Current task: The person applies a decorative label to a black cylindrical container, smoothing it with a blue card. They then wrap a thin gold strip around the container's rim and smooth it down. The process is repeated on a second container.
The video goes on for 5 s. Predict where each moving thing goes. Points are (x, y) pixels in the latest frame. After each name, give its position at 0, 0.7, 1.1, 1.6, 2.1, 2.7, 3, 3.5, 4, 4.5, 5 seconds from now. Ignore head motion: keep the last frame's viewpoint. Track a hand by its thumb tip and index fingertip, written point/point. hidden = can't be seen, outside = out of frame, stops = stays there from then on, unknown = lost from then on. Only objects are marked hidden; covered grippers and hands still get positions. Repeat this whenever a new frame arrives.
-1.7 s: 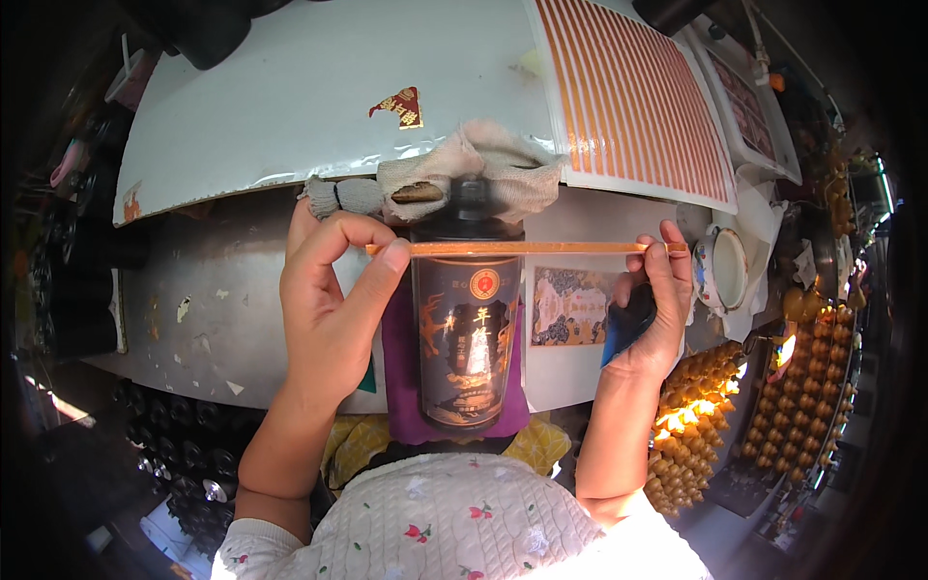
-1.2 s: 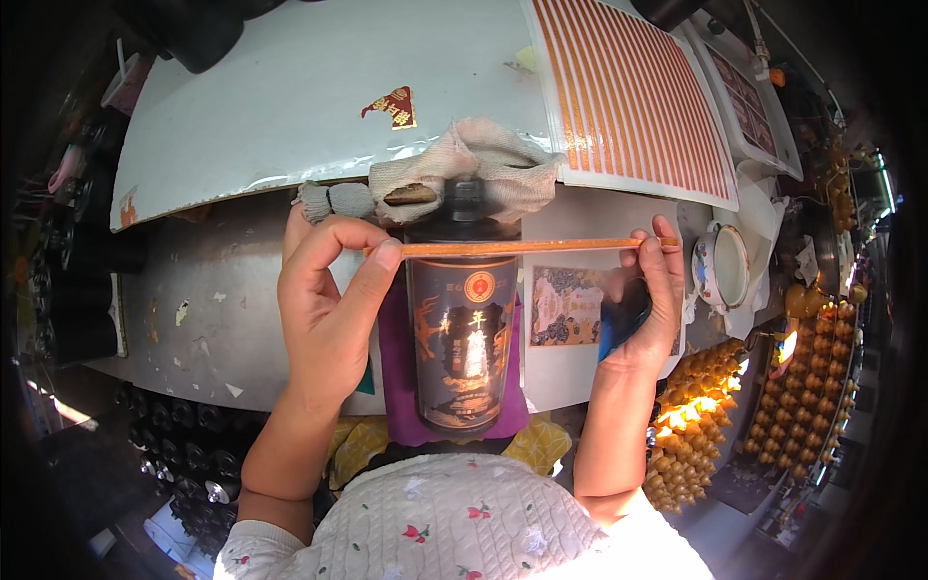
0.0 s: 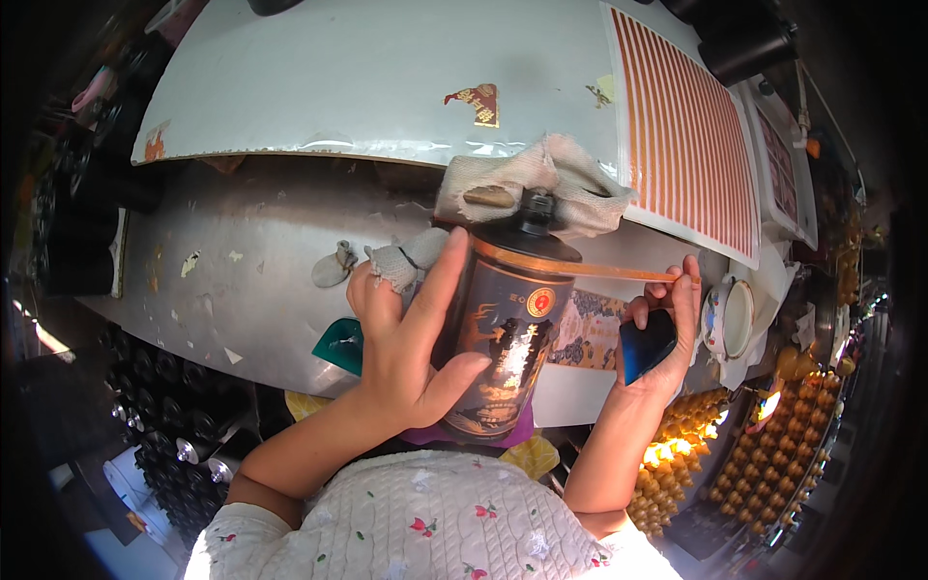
black bottle with gold decorative label: (506, 328) (507, 328) (504, 327) (503, 327) (510, 325) (461, 315) (481, 319) (486, 322) (487, 322) (495, 320) (455, 318)
thin gold strip: (566, 268) (568, 268) (567, 268) (566, 267) (573, 270) (555, 260) (585, 269) (577, 290) (549, 270) (534, 257) (535, 266)
blue smoothing card: (645, 345) (645, 344) (641, 344) (642, 342) (639, 345) (611, 355) (623, 387) (649, 404) (617, 370) (592, 359) (597, 365)
left hand: (488, 354)/(457, 242) (506, 378)/(475, 255) (482, 366)/(447, 247) (480, 364)/(447, 245) (510, 386)/(503, 283) (473, 423)/(508, 365) (486, 431)/(441, 302) (496, 373)/(451, 234) (498, 378)/(451, 245) (498, 369)/(576, 310) (439, 451)/(427, 332)
right hand: (690, 277)/(688, 256) (686, 277)/(687, 258) (682, 277)/(682, 258) (682, 274)/(681, 255) (678, 276)/(678, 260) (648, 279)/(653, 267) (652, 312)/(678, 293) (681, 328)/(697, 299) (651, 289)/(659, 272) (628, 270)/(629, 256) (619, 284)/(624, 266)

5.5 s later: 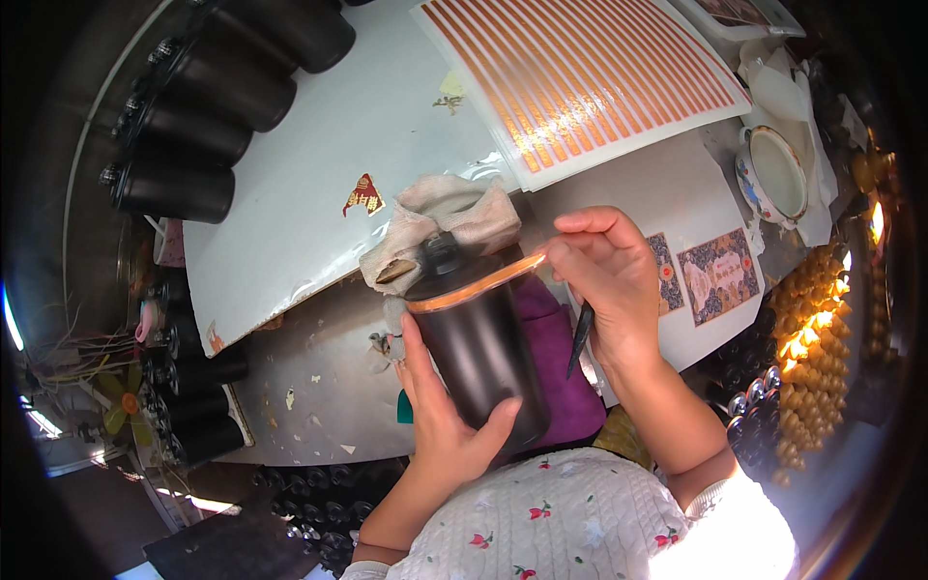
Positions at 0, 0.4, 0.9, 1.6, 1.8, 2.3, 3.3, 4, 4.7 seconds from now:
thin gold strip: (476, 289) (457, 298) (459, 296) (449, 301) (446, 303) (457, 299) (445, 303) (449, 303) (431, 316)
blue smoothing card: (580, 338) (575, 345) (562, 330) (542, 305) (546, 321) (548, 286) (538, 298) (539, 316) (510, 331)
left hand: (520, 403)/(400, 321) (480, 412)/(415, 319) (507, 391)/(392, 311) (514, 389)/(398, 311) (516, 387)/(401, 309) (515, 385)/(400, 307) (520, 385)/(410, 307) (532, 382)/(412, 304) (529, 384)/(421, 303)
right hand: (555, 247)/(560, 223) (540, 254)/(535, 234) (469, 314)/(481, 265) (476, 308)/(477, 276) (488, 311)/(483, 281) (498, 280)/(503, 269) (477, 296)/(477, 277) (491, 314)/(495, 294) (464, 328)/(464, 305)

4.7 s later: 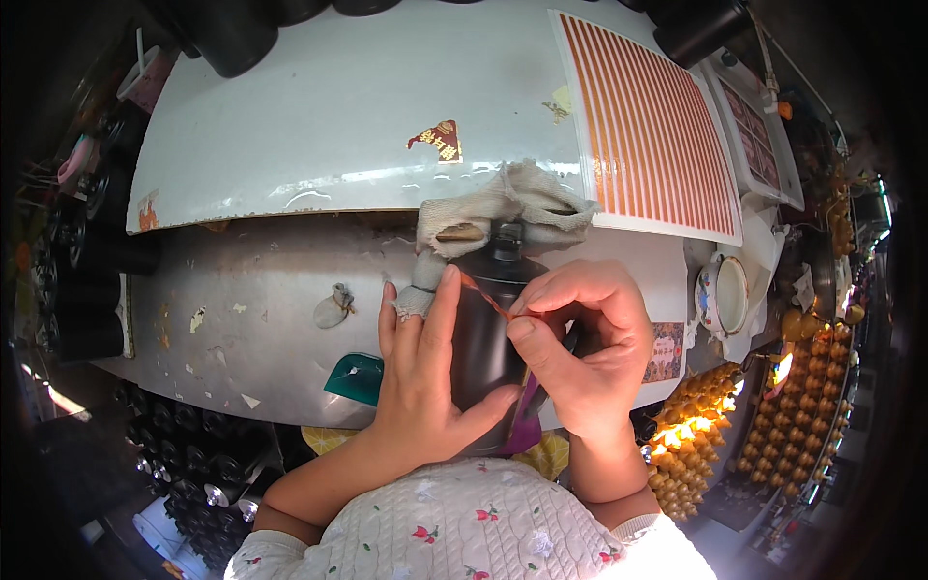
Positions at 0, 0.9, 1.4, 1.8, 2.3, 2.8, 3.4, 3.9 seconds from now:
black bottle with gold decorative label: (490, 342) (489, 339) (478, 340) stops
thin gold strip: (487, 296) (513, 291) (502, 290) (504, 291) (501, 290) (500, 289) (506, 282) (506, 284)
blue smoothing card: (571, 338) (553, 368) (580, 327) (577, 323) (569, 342) (562, 361) hidden hidden
left hand: (512, 390)/(446, 275) (503, 384)/(496, 299) (485, 393)/(444, 289) (491, 389)/(453, 284) (487, 389)/(415, 269) (473, 384)/(436, 289) (490, 391)/(463, 306) (486, 394)/(434, 294)
right hand: (514, 320)/(539, 300) (542, 294)/(565, 275) (535, 302)/(558, 285) (534, 296)/(556, 277) (528, 332)/(537, 292) (536, 335)/(553, 279) (531, 332)/(546, 290) (537, 333)/(563, 285)

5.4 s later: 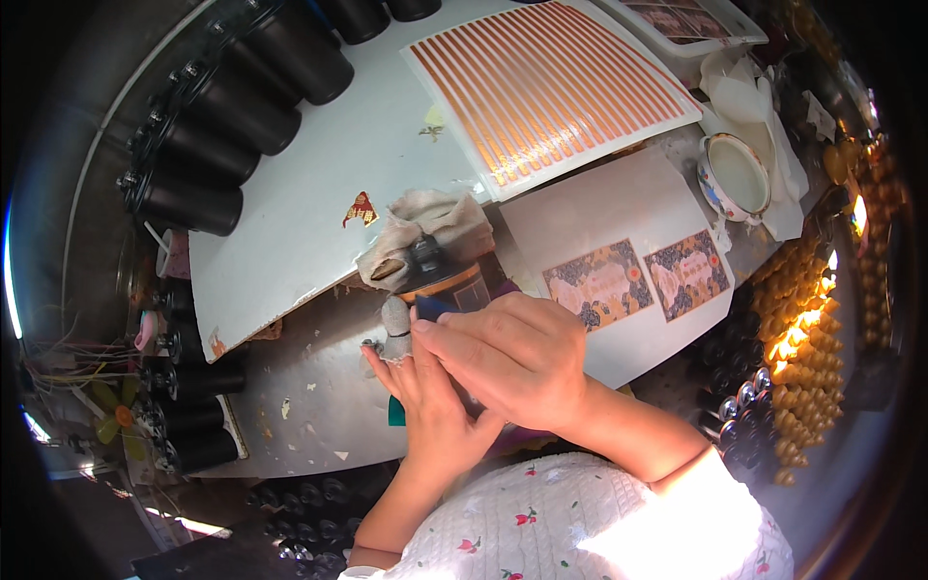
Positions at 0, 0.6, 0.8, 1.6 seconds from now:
blue smoothing card: (436, 309) (474, 288) (502, 287) (495, 288)
left hand: (506, 390)/(415, 319) (529, 430)/(458, 353) (519, 435)/(431, 360) (508, 429)/(444, 370)
right hand: (457, 345)/(443, 319) (485, 278)/(493, 254) (506, 264)/(518, 244) (502, 270)/(515, 247)

